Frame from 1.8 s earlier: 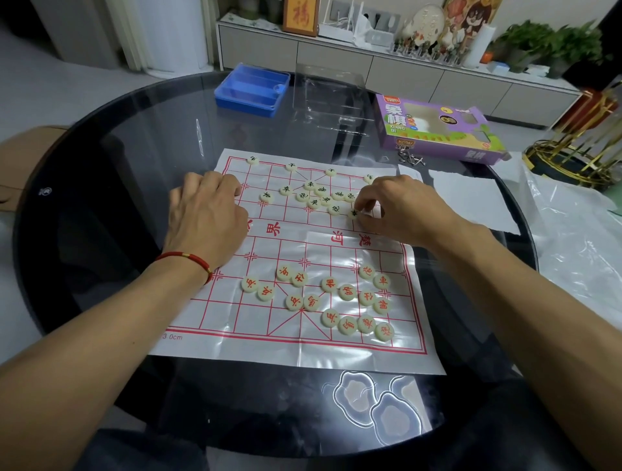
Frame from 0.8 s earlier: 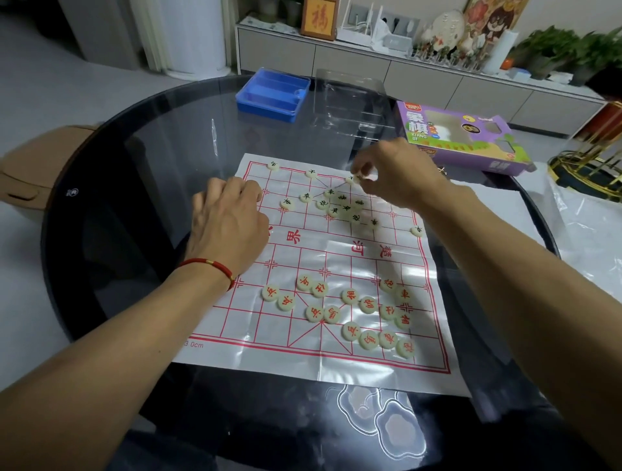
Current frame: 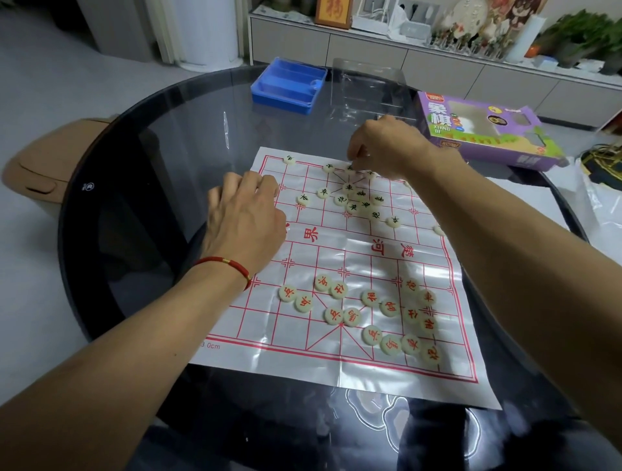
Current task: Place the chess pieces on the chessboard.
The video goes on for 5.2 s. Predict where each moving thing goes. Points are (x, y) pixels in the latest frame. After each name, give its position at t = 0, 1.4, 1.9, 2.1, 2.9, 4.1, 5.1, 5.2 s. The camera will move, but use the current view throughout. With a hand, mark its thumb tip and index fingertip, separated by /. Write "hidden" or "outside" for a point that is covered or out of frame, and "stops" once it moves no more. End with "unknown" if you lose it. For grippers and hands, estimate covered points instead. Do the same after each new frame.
round chess piece, black chariot: (303, 199) (303, 199) (303, 199) (303, 199) (276, 148) (264, 156) stops
round chess piece, black soldier: (324, 192) (324, 192) (324, 192) (324, 192) (324, 192) (324, 192) (325, 186) (337, 182)
left hand: (273, 201)/(271, 186) (269, 198)/(270, 187) (253, 189)/(259, 176) (236, 180)/(251, 168) (226, 185)/(233, 173) (227, 191)/(234, 171) stops
right hand: (353, 163)/(349, 155) (331, 171)/(326, 162) (326, 166)/(321, 159) (312, 195)/(301, 180) (275, 154)/(279, 146) (270, 157)/(261, 149) (322, 189)/(315, 180) (334, 182)/(330, 173)

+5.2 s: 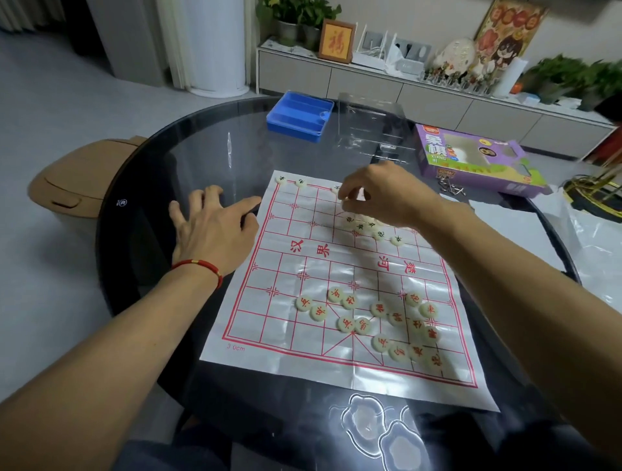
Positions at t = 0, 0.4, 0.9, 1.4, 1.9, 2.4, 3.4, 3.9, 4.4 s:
round chess piece, black soldier: (347, 204) (380, 227) (314, 218) (314, 221) stops
right hand: (345, 204)/(341, 196) (378, 225)/(376, 221) (312, 191)/(333, 201) (315, 224)/(308, 214) (317, 222)/(308, 211) (395, 207)/(386, 198) (363, 227)/(356, 217) (357, 234)/(357, 221) (358, 233)/(354, 218)

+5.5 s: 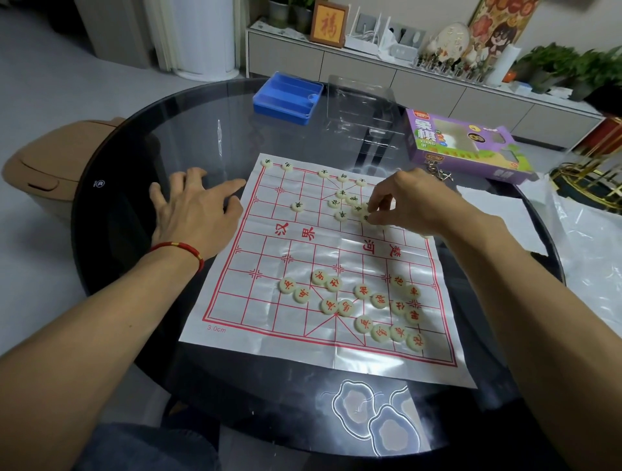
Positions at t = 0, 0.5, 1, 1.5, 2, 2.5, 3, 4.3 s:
round chess piece, black elephant: (369, 205) (369, 205) (369, 205) (369, 205) (369, 205) (386, 190) (380, 184) hidden
round chess piece, black cannon: (368, 216) (393, 198) (404, 213) stops
right hand: (369, 214)/(368, 204) (398, 203)/(390, 189) (417, 215)/(403, 200) (404, 216)/(399, 205) (376, 204)/(373, 189) (390, 192)/(381, 179) (386, 188)/(370, 175) (355, 189)/(356, 181)

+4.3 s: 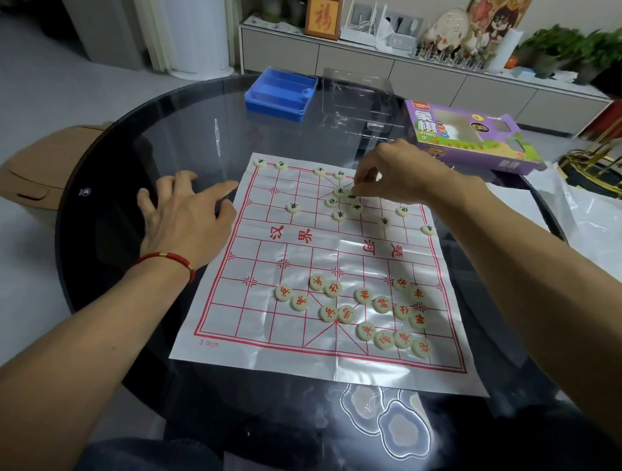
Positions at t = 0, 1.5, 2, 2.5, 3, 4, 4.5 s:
round chess piece, black chariot: (339, 192) (339, 192) (339, 192) (340, 191) (395, 170) (417, 189) (418, 188)
round chess piece, black elephant: (352, 196) (300, 168) stops
right hand: (353, 187)/(354, 178) (318, 153)/(312, 155) (308, 159)/(301, 155) (326, 186)/(336, 176) (393, 167)/(395, 162) (417, 190)/(418, 180) (425, 190)/(418, 176)

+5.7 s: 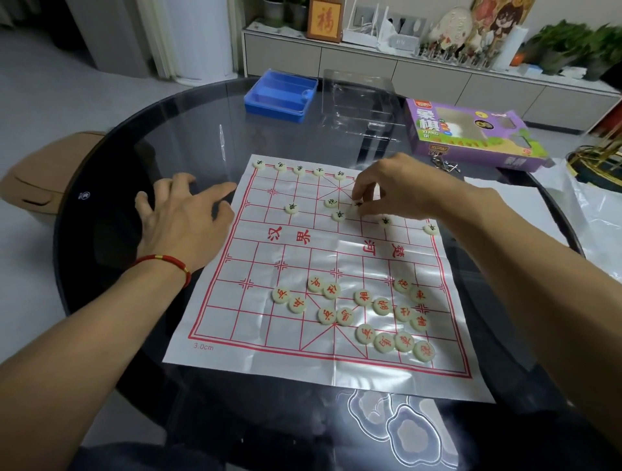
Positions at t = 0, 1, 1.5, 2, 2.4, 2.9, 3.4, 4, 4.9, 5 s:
round chess piece, black cannon: (330, 203) (330, 203) (330, 203) (330, 203) (330, 203) (330, 203) (328, 200) (274, 187) stops
round chess piece, black soldier: (356, 207) (247, 200) (249, 202) (251, 202) (248, 201) stops
right hand: (360, 208)/(352, 195) (252, 189)/(241, 184) (244, 194)/(244, 187) (253, 182)/(254, 183) (248, 204)/(244, 192) (308, 172)/(300, 163) (327, 197)/(320, 191) (282, 178)/(277, 171) (284, 176)/(273, 171) (291, 172)/(281, 168)

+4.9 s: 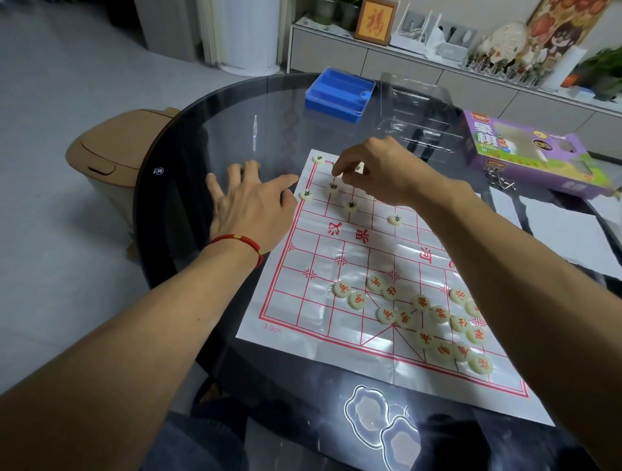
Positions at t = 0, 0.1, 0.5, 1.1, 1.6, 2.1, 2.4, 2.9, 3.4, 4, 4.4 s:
round chess piece, red chariot: (473, 308) (473, 308) (473, 308) (473, 308) (473, 308) (473, 308) (494, 307) (517, 338) (531, 379) (525, 376) (521, 374)
round chess piece, red cannon: (480, 364) (480, 364) (480, 364) (480, 364) (480, 364) (480, 364) (480, 364) (480, 364) (480, 364) (495, 354) (491, 305)
left hand: (285, 187)/(289, 171) (285, 186)/(290, 170) (279, 188)/(281, 179) (298, 226)/(297, 220) (304, 231)/(301, 216) (307, 223)/(304, 211) (378, 251)/(385, 238) (446, 289)/(450, 276) (438, 280)/(441, 268) (437, 284)/(441, 274) (451, 297)/(457, 284)
right hand: (346, 174)/(334, 168) (354, 171)/(344, 167) (473, 213)/(458, 203) (522, 250)/(505, 228) (511, 244)/(487, 228) (525, 257)/(504, 243) (496, 299)/(483, 280) (523, 345)/(514, 327) (549, 406)/(525, 367) (493, 356)/(494, 335) (486, 309)/(483, 291)

